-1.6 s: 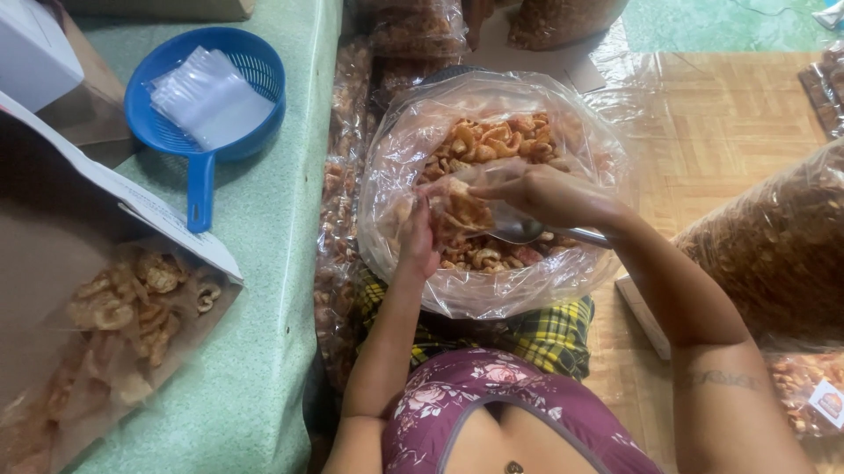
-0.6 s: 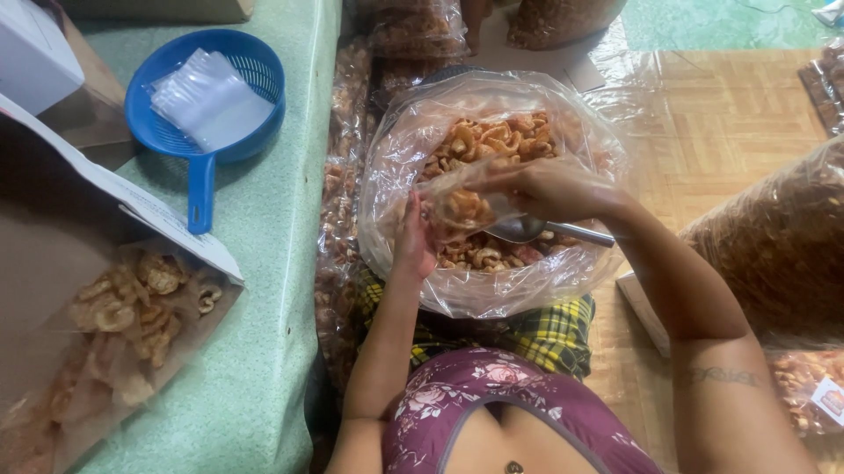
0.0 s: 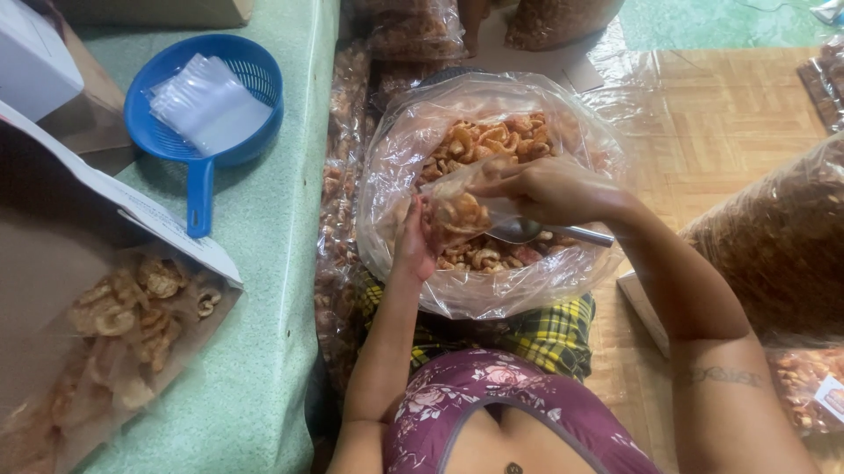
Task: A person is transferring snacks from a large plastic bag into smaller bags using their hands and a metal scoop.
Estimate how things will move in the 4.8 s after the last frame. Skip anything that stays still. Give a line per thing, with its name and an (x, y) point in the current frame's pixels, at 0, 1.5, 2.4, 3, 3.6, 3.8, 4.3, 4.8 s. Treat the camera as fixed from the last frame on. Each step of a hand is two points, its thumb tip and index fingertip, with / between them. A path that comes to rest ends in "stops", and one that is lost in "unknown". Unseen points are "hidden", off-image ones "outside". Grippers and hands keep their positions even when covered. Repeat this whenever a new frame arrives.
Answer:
metal scoop: (530, 230) (530, 230) (530, 230) (530, 230) (530, 230) (514, 216) (472, 226) (461, 240)
small clear plastic bag: (459, 211) (412, 225) (33, 366) (33, 366) (33, 366) hidden hidden hidden
small clear plastic bag: hidden hidden (206, 124) (384, 239) (443, 196) (355, 222) (342, 271) (356, 267)
left hand: (412, 195)/(428, 195) (399, 232)/(402, 223) outside (336, 286)/(270, 204) (430, 206)/(427, 211) (330, 214)/(349, 229) (325, 237)/(338, 251) (337, 244)/(344, 253)
right hand: (519, 203)/(478, 200) (439, 167)/(444, 166) (242, 167)/(241, 164) (327, 207)/(349, 207) (460, 159)/(477, 163) (548, 236)/(554, 213) (499, 252)/(496, 239) (482, 259)/(485, 256)

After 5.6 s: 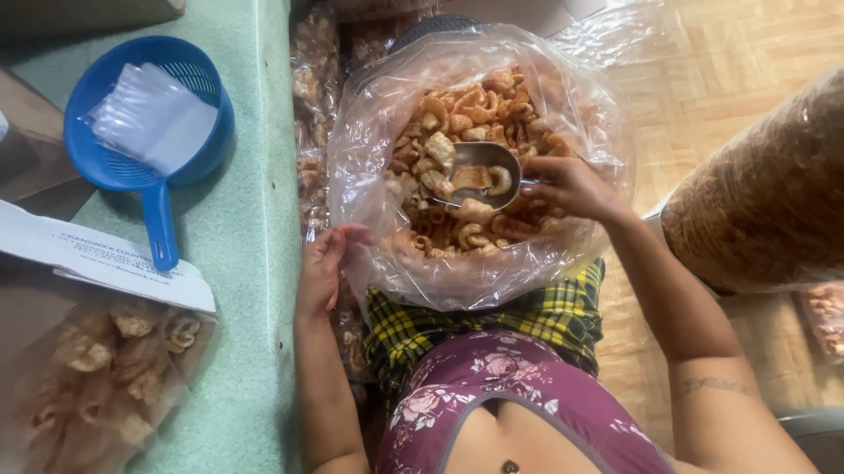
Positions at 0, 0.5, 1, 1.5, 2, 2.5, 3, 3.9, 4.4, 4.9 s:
metal scoop: (488, 174) (541, 116) (529, 129) (522, 114) (520, 110) (524, 112) (515, 100) (581, 99) (555, 207) (554, 209)
small clear plastic bag: (367, 230) (431, 188) (446, 183) (454, 178) (454, 182) (475, 189) (476, 186) (448, 166) (435, 158) (426, 160)
left hand: (337, 233)/(362, 232) (389, 193)/(412, 187) (411, 190)/(425, 181) (420, 183)/(432, 171) (423, 183)/(435, 172) (464, 216)/(466, 176) (476, 202)/(470, 176) (456, 182)/(438, 144) (423, 168)/(413, 128) (422, 169)/(404, 129)
right hand: (517, 199)/(514, 185) (574, 129)/(560, 111) (570, 117)/(557, 113) (560, 71)/(551, 76) (556, 74)/(557, 68) (535, 75)/(563, 75) (553, 19)/(547, 37) (643, 63)/(655, 77) (587, 190)/(584, 179) (586, 192)/(581, 181)

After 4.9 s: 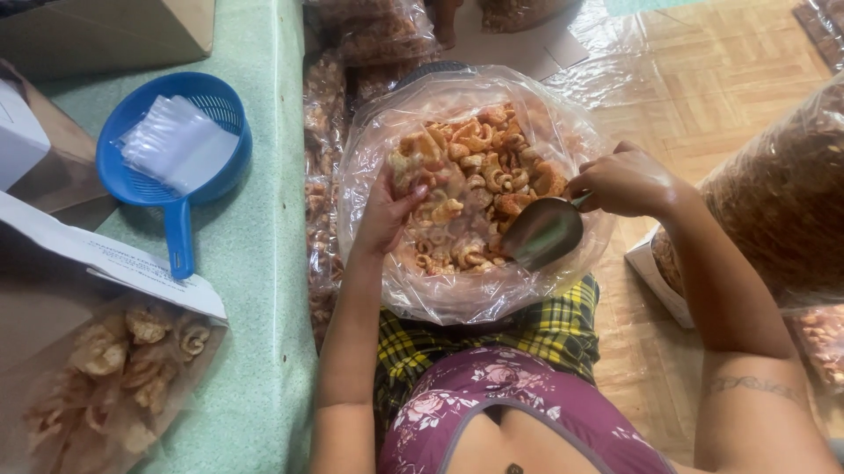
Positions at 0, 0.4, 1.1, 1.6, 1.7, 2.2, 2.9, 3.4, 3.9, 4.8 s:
metal scoop: (549, 228) (549, 228) (551, 222) (496, 135) (485, 138) stops
small clear plastic bag: (430, 184) (430, 184) (421, 196) (411, 205) (420, 210) (446, 213) (450, 219) (459, 228) (456, 213) (459, 208)
left hand: (426, 192)/(411, 157) (423, 192)/(412, 160) (425, 203)/(404, 165) (429, 203)/(400, 173) (438, 214)/(412, 180) (461, 248)/(443, 211) (458, 245)/(446, 214) (470, 259)/(460, 217) (416, 222)/(430, 187) (411, 196)/(418, 203)
right hand: (577, 215)/(573, 206) (575, 216)/(571, 206) (588, 195)/(594, 195) (523, 163)/(519, 133) (504, 178)/(496, 154) (487, 183)/(491, 170) (463, 206)/(468, 190) (462, 231)/(455, 213) (492, 175)/(488, 177) (492, 186)/(492, 168)

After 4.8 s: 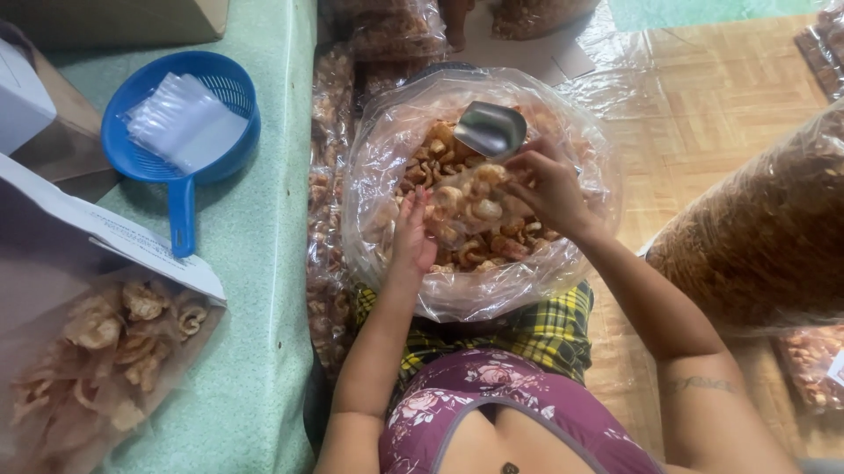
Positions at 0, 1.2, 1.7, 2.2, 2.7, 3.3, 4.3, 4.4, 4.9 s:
small clear plastic bag: (467, 205) (480, 219) (483, 189) (471, 198) (480, 195) (460, 179) (452, 178) (450, 172) (454, 179)
left hand: (421, 190)/(426, 198) (448, 199)/(467, 210) (449, 212)/(458, 203) (477, 190)/(471, 175) (481, 206)/(468, 184) (395, 213)/(411, 163) (385, 177)/(391, 128) (393, 157)/(403, 141) (404, 168)/(403, 151)
right hand: (501, 186)/(502, 168) (521, 222)/(493, 236) (520, 155)/(500, 163) (492, 159)/(474, 165) (481, 167)/(479, 162) (514, 155)/(507, 162) (500, 180)/(483, 182) (501, 175)/(484, 174) (484, 188)/(487, 179)

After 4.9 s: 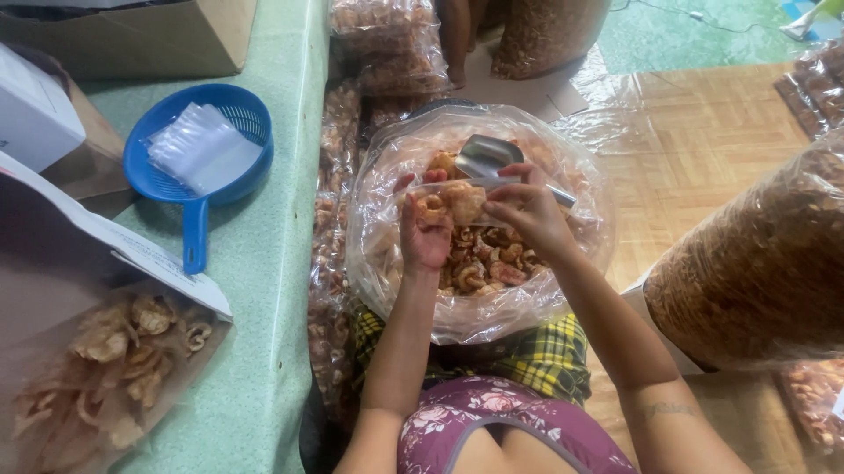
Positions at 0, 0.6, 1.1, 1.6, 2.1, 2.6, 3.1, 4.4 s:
left hand: (408, 193)/(407, 177) (407, 193)/(429, 187) (401, 198)/(460, 201) (431, 202)/(442, 198) (425, 186)/(441, 178) (407, 186)/(443, 172) (410, 187)/(444, 193) (437, 208)/(436, 185)
right hand: (483, 214)/(486, 205) (478, 195)/(473, 182) (495, 206)/(481, 189) (482, 159)/(482, 153) (485, 235)/(463, 220) (492, 212)/(486, 184) (490, 187)/(491, 180) (434, 187)/(430, 168)

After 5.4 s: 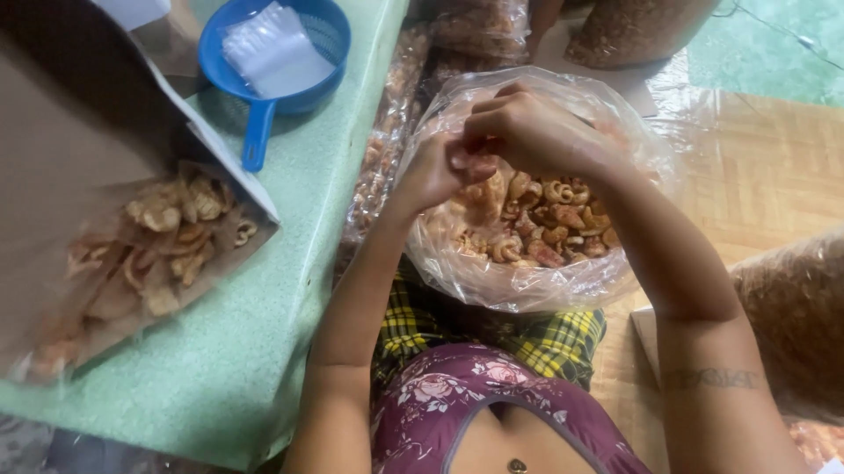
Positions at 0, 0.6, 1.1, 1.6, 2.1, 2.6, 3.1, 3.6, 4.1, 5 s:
metal scoop: (562, 133) (562, 133) (562, 133) (562, 133) (562, 133) (562, 133) (562, 133) (562, 133) (562, 133) (550, 183)
small clear plastic bag: (481, 188) outside (15, 317) outside outside (37, 273) (48, 262) (48, 262) hidden hidden
small clear plastic bag: hidden hidden hidden hidden hidden (262, 55) (347, 139) (425, 285) (473, 256) (391, 260)
left hand: (496, 171)/(490, 153) outside (41, 327)/(16, 321) (62, 221)/(16, 202) outside (31, 269)/outside outside (429, 309)/(408, 238) (462, 253)/(460, 257) (391, 228)/(386, 228)
right hand: (469, 153)/(466, 151) (466, 164)/(437, 101) (313, 111)/(301, 78) (314, 33)/(314, 45) (289, 86)/(281, 50) (279, 61)/(285, 64) (330, 76)/(358, 94) (406, 265)/(414, 257) (489, 214)/(506, 220) (577, 209)/(584, 199)

